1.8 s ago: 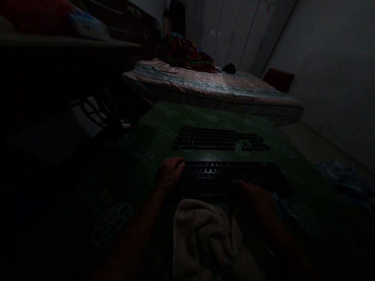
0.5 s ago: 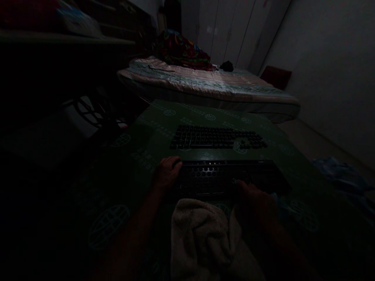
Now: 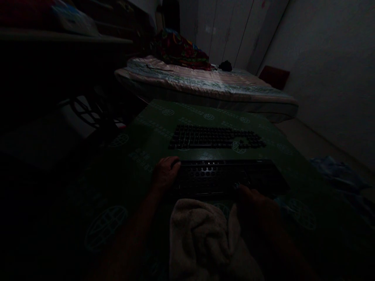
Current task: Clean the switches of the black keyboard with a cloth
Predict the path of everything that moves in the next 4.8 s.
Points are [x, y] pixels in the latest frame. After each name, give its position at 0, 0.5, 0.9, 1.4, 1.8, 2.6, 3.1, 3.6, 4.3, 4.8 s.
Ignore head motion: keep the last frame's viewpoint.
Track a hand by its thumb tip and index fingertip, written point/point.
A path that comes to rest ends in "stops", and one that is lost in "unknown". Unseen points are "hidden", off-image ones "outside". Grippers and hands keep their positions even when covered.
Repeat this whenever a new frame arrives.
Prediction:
right hand: [245, 200]/[240, 191] [240, 201]/[233, 191] [241, 200]/[234, 192] [250, 200]/[244, 192] [251, 200]/[245, 195] [246, 203]/[240, 197] [245, 199]/[239, 190] [248, 195]/[244, 192] [247, 189]/[244, 186] [244, 183]/[243, 182]

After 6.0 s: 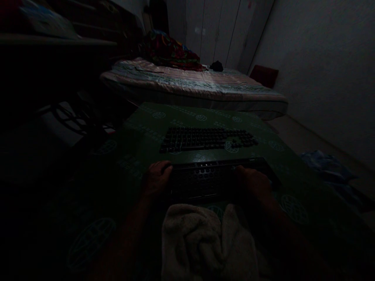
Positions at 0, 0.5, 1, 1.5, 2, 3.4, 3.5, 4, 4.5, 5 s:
blue cleaning cloth: [273, 194] [276, 196] [276, 194] [279, 194] [277, 195] [276, 198] [276, 198] [277, 201] [274, 200] [276, 203]
right hand: [239, 174]/[239, 177] [240, 178]/[240, 180] [243, 176]/[243, 178] [245, 176]/[245, 178] [242, 185]/[242, 183] [241, 190]/[239, 189] [240, 190]/[238, 188] [242, 194]/[238, 191] [237, 190]/[235, 188] [242, 199]/[233, 190]

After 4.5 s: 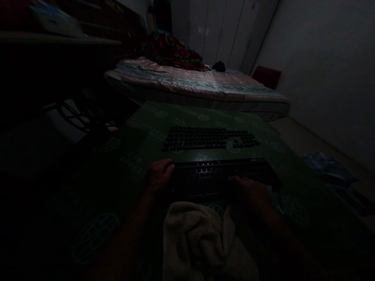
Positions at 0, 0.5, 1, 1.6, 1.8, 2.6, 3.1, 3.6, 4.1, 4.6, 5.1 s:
blue cleaning cloth: [275, 199] [277, 203] [274, 202] [273, 202] [272, 201] [272, 200] [271, 200] [271, 198] [272, 199] [269, 196] [266, 195]
right hand: [238, 189]/[235, 187] [242, 198]/[234, 189] [240, 197]/[234, 192] [238, 199]/[230, 191] [235, 198]/[229, 192] [234, 191]/[230, 188] [232, 184]/[229, 182] [232, 183]/[231, 182] [233, 181]/[233, 182] [229, 179]/[227, 178] [229, 176]/[228, 175]

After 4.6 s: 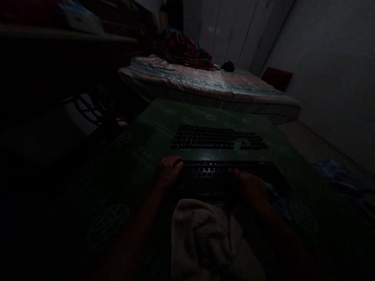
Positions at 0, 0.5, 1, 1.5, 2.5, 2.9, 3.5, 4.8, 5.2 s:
right hand: [237, 179]/[235, 178] [237, 176]/[235, 176] [236, 180]/[234, 180] [236, 183]/[235, 182] [235, 184]/[234, 184] [235, 183]/[234, 184] [235, 185]/[233, 183] [234, 191]/[232, 190] [234, 191]/[232, 190]

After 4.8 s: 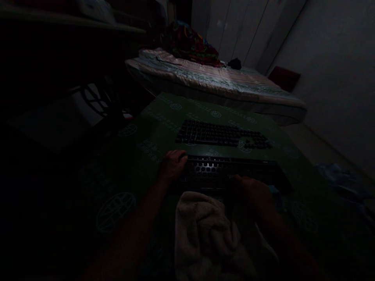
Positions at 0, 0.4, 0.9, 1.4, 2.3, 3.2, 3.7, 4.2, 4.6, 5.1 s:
right hand: [236, 186]/[234, 186] [236, 186]/[234, 186] [239, 192]/[234, 188] [238, 195]/[234, 190] [238, 198]/[234, 194] [232, 197]/[228, 195] [232, 191]/[230, 188] [229, 188]/[228, 187] [232, 188]/[230, 185] [232, 185]/[231, 184]

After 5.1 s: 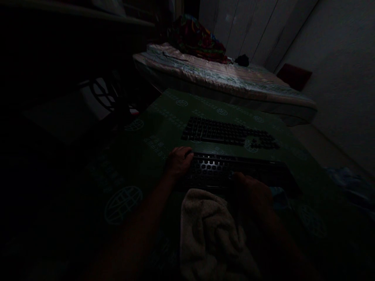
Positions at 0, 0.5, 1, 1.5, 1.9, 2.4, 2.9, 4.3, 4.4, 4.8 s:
right hand: [238, 184]/[237, 183] [238, 181]/[236, 179] [238, 180]/[238, 181] [240, 178]/[240, 179] [238, 176]/[237, 175] [242, 173]/[241, 175] [242, 172]/[241, 173] [236, 172]/[236, 173] stops

